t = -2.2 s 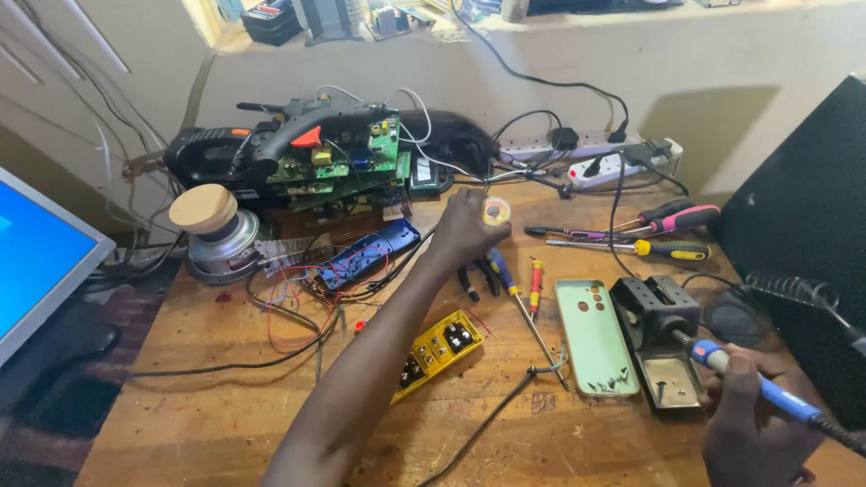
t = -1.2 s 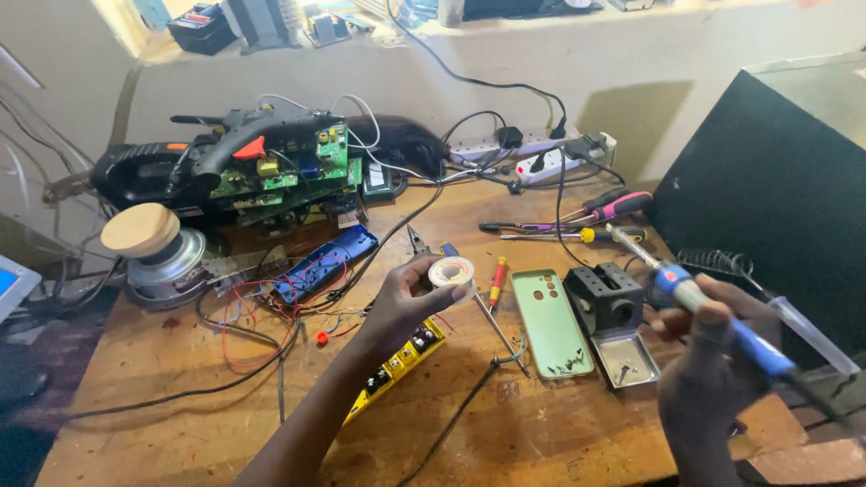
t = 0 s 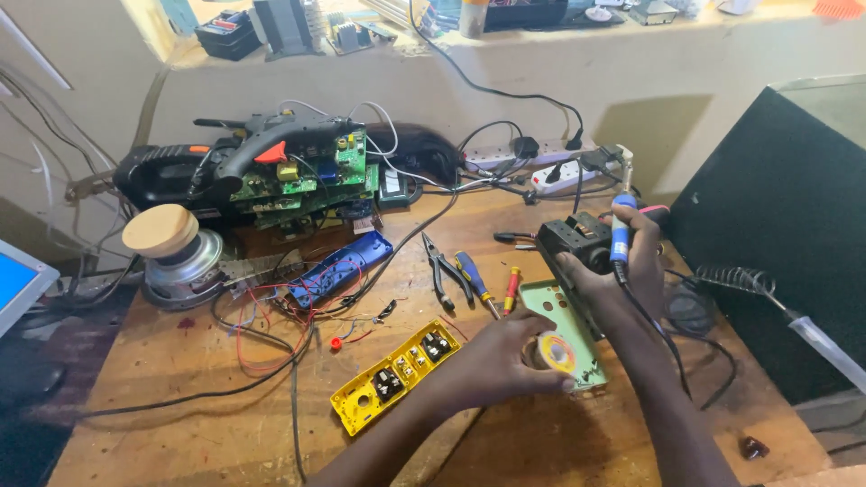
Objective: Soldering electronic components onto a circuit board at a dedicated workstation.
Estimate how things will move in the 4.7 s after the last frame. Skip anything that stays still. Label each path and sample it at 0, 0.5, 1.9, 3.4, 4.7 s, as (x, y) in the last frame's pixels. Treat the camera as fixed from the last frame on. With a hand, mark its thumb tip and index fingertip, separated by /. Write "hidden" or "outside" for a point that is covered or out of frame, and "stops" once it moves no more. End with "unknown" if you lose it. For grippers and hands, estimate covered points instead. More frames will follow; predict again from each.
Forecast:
blue soldering iron: (622, 221) (596, 196) (595, 221) (536, 249) (494, 299)
solder wire spool: (553, 354) (606, 350) (562, 369) (426, 277) (359, 338)
black soldering iron stand with tray: (574, 257) (550, 235) (549, 251) (507, 282) (516, 288)
light green phone case: (568, 329) (577, 321) (619, 337) stops
yellow plastic casing with terminals: (396, 377) (396, 377) (396, 377) (396, 377) (416, 339)
left hand: (573, 382)/(554, 328) (630, 381)/(606, 359) (569, 398)/(564, 364) (456, 286)/(435, 270) (389, 363)/(360, 327)
right hand: (564, 259)/(615, 211) (539, 236)/(587, 186) (539, 249)/(591, 203) (514, 266)/(533, 247) (496, 298)/(484, 291)

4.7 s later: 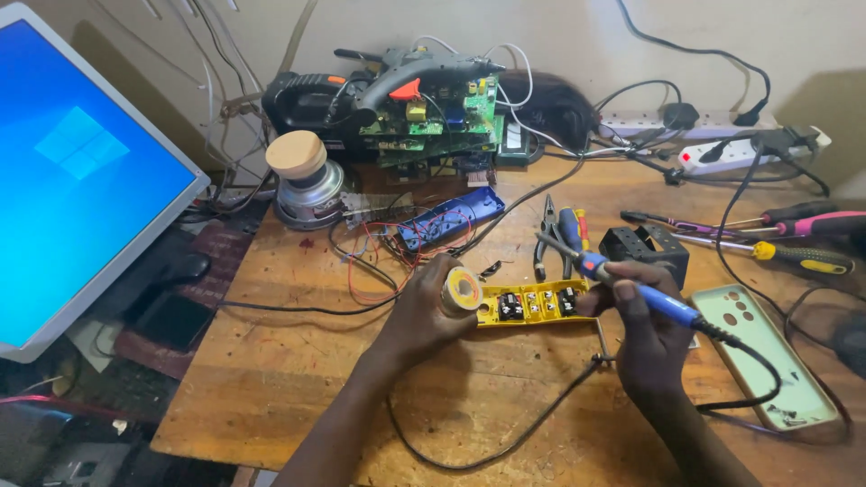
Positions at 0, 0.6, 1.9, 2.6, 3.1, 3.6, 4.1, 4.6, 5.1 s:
blue soldering iron: (622, 281) (661, 346) (689, 365) (687, 366) (686, 367) (686, 368) (682, 370) (672, 376) (675, 374)
solder wire spool: (461, 291) (477, 293) (551, 294) (555, 295) stops
left hand: (487, 321)/(463, 280) (492, 318)/(479, 280) (553, 321)/(552, 280) (558, 324)/(555, 281) (561, 324)/(559, 281) stops
right hand: (627, 281)/(610, 270) (653, 336)/(646, 339) (682, 356)/(673, 353) (675, 359)/(673, 356) (677, 360)/(673, 359) (676, 359)/(672, 356) (676, 359)/(668, 359) (662, 369)/(659, 364) (665, 369)/(665, 364)

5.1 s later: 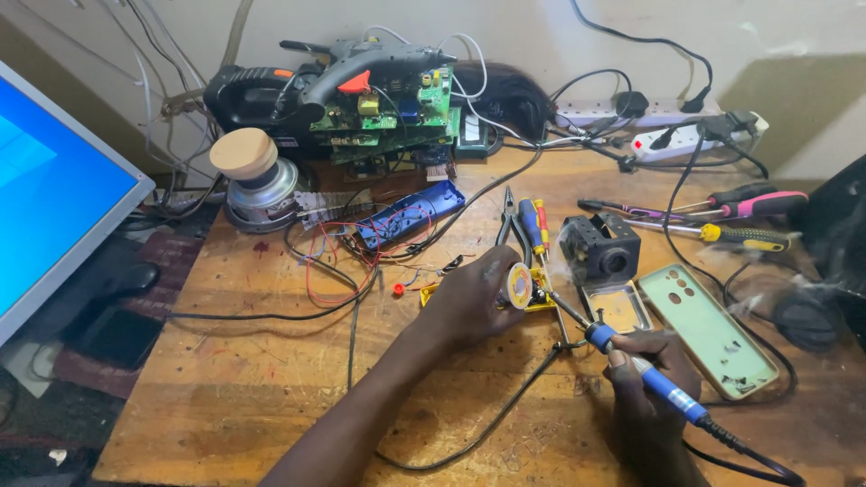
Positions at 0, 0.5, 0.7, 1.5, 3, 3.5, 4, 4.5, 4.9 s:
blue soldering iron: (628, 358) (622, 360) (617, 362) (612, 361) (612, 361) (612, 361) (598, 361) (580, 362) (578, 359)
solder wire spool: (517, 287) (509, 289) (507, 288) (507, 291) (514, 295) (479, 286) (467, 280) (477, 289) (480, 291)
left hand: (525, 311)/(517, 270) (513, 318)/(510, 274) (509, 313)/(507, 272) (514, 316)/(512, 276) (523, 316)/(515, 282) (493, 312)/(482, 278) (482, 309)/(475, 278) (482, 318)/(477, 285) (486, 318)/(477, 287)
right hand: (619, 353)/(619, 349) (615, 357)/(611, 352) (608, 360)/(607, 353) (600, 358)/(600, 355) (599, 358)/(598, 355) (599, 360)/(600, 353) (586, 362)/(586, 351) (565, 363)/(564, 356) (562, 363)/(564, 355)

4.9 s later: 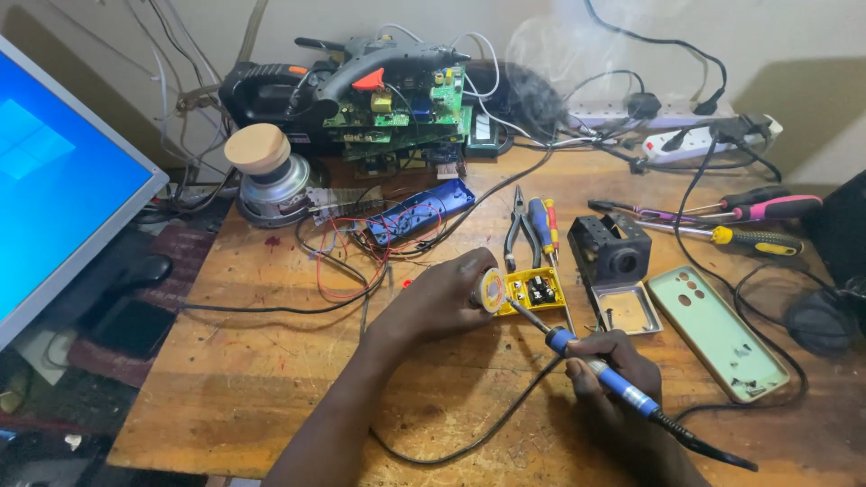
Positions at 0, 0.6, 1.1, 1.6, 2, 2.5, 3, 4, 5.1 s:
blue soldering iron: (589, 360) (594, 362) (588, 362) (590, 363) (597, 363) (614, 342) (680, 316) (650, 250) (712, 235)
solder wire spool: (491, 289) (482, 285) (496, 293) (491, 286) (467, 269) (450, 264) (454, 257) (432, 284) (432, 268)
left hand: (497, 316)/(489, 285) (493, 314)/(487, 280) (498, 319)/(498, 283) (504, 315)/(497, 266) (477, 299)/(474, 267) (466, 290)/(459, 252) (470, 276)/(447, 244) (444, 305)/(445, 253) (440, 281)/(431, 270)
right hand: (572, 363)/(574, 355) (578, 365)/(579, 354) (574, 363)/(573, 354) (575, 366)/(576, 353) (581, 367)/(580, 351) (601, 350)/(616, 328) (664, 332)/(673, 310) (625, 257)/(635, 236) (687, 241)/(702, 220)

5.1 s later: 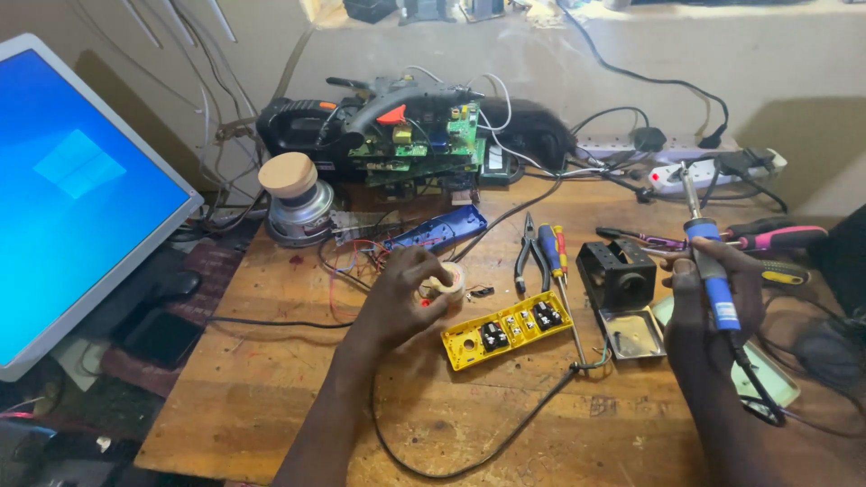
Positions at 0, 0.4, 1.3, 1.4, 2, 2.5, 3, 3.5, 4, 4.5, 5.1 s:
blue soldering iron: (709, 257) (772, 252) (663, 258) (670, 254) (639, 246) (671, 253) (685, 291) (685, 287) (694, 251) (702, 251) (614, 261)
black soldering iron stand with tray: (620, 289) (620, 289) (621, 280) (623, 272) (587, 278) (622, 289) (631, 301) (629, 293) (624, 290) (626, 293) (638, 284)
yellow plastic casing with terminals: (506, 330) (506, 330) (506, 330) (506, 330) (506, 330) (506, 330) (506, 330) (506, 330) (515, 328) (465, 316) (525, 341)
small red wire scrap: hidden hidden (493, 287) (486, 286) (387, 274) (360, 255) hidden hidden hidden hidden hidden
left hand: (453, 297)/(444, 286) (451, 312)/(453, 296) (484, 301)/(485, 298) (473, 298)/(476, 294) (383, 273)/(390, 265) (349, 262)/(354, 257) (343, 265)/(330, 215) (303, 254)/(277, 209) (503, 372)/(508, 292) (437, 345)/(455, 272) (515, 375)/(516, 297)
right hand: (686, 263)/(700, 243) (745, 257)/(762, 240) (601, 277)/(649, 247) (609, 276)/(656, 243) (583, 272)/(628, 233) (608, 277)/(664, 246) (639, 270)/(654, 250) (636, 272)/(648, 253) (641, 272)/(680, 248) (640, 276)/(690, 241) (589, 292)/(600, 263)

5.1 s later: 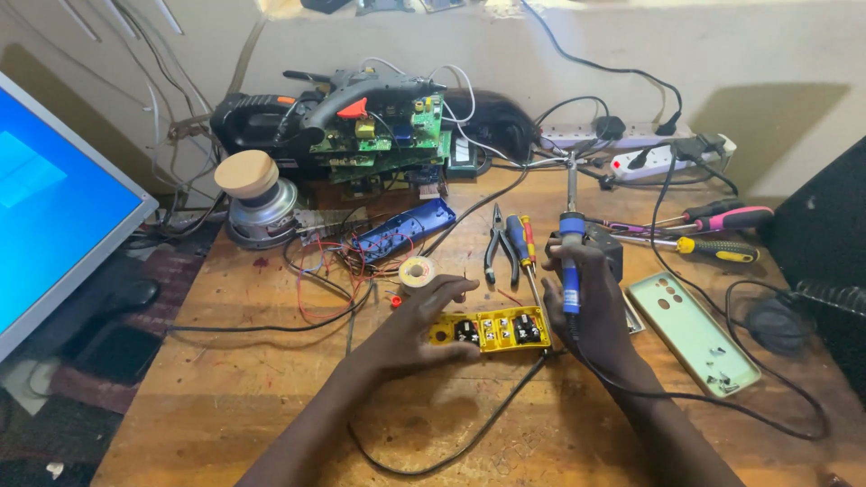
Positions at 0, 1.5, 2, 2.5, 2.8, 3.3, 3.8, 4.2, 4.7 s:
blue soldering iron: (571, 246) (537, 250) (539, 257) (611, 251) (613, 250) (617, 248) (616, 247) (609, 276) (604, 352)
black soldering iron stand with tray: (601, 268) (601, 268) (601, 268) (576, 275) (574, 274) (578, 272) (575, 272) (582, 269) (582, 269)
yellow plastic casing with terminals: (487, 330) (480, 293) stops
short red wire: (509, 296) (441, 270) (487, 352) (479, 349) (485, 353) (493, 356) (508, 313) (519, 281) hidden
left hand: (478, 365)/(478, 287) (425, 278)/(423, 275) (471, 341)/(468, 335) (448, 356)/(456, 352) (472, 353)/(478, 348) (485, 349)/(479, 345) (498, 347)/(495, 337) (508, 286)/(508, 284) (518, 288)/(513, 287)
right hand: (549, 278)/(557, 249) (512, 314)/(521, 263) (517, 320)/(524, 265) (583, 274)/(601, 256) (587, 272)/(603, 256) (590, 268)/(608, 252) (589, 267)/(606, 250) (602, 282)/(602, 276) (595, 352)/(594, 353)

